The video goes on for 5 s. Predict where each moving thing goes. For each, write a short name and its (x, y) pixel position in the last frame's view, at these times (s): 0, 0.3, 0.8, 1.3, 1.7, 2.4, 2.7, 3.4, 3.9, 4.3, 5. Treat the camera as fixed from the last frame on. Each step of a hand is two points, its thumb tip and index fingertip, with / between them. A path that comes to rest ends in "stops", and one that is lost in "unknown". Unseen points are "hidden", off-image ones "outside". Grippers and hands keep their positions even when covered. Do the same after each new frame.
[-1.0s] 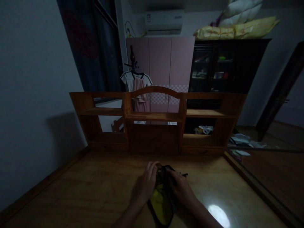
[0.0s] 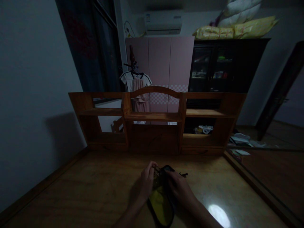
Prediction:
left hand: (152, 168)/(156, 166) (152, 167)/(155, 169) (150, 166)/(153, 171) (149, 166)/(151, 170) (151, 168)/(152, 170) (154, 170)/(156, 172) (153, 170)/(156, 171) (152, 170)/(154, 170) stops

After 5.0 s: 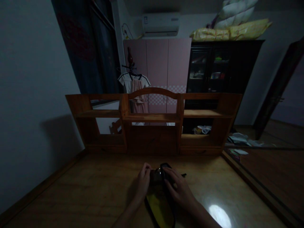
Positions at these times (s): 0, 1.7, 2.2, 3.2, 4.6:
left hand: (151, 169)/(151, 171) (151, 169)/(152, 171) (151, 169)/(153, 169) (158, 168)/(155, 169) (154, 168)/(156, 170)

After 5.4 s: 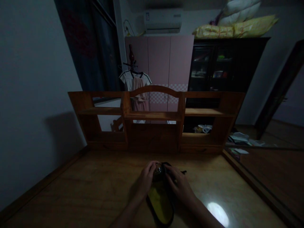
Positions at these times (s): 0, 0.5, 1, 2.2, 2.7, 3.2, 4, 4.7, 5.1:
left hand: (155, 164)/(159, 164) (155, 163)/(155, 163) (156, 164)/(155, 163) (160, 166)/(159, 169) (161, 166)/(158, 172) (161, 166)/(158, 171) (159, 165)/(161, 166) (162, 167)/(162, 171) (164, 170)/(162, 171)
right hand: (169, 176)/(165, 166) (168, 177)/(164, 168) (167, 180)/(164, 166) (173, 174)/(170, 159) unknown

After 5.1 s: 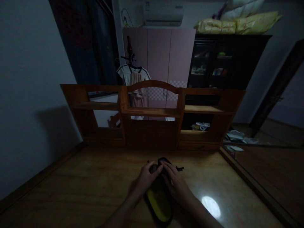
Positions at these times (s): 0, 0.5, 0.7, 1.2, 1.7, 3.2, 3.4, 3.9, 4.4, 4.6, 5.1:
left hand: (162, 167)/(159, 167) (161, 167)/(159, 167) (162, 167)/(159, 168) (162, 166)/(160, 167) (159, 164)/(159, 166) (155, 163)/(157, 163) (153, 164)/(154, 162) (152, 166)/(153, 162) (157, 163)/(157, 167) (155, 163)/(155, 162) (154, 162)/(158, 160)
right hand: (166, 176)/(162, 164) (166, 176)/(162, 163) (166, 176)/(162, 163) (166, 175)/(162, 163) (166, 176)/(161, 163) (167, 176)/(162, 163) (166, 177)/(162, 163) (166, 176)/(162, 164) (168, 174)/(166, 159) stops

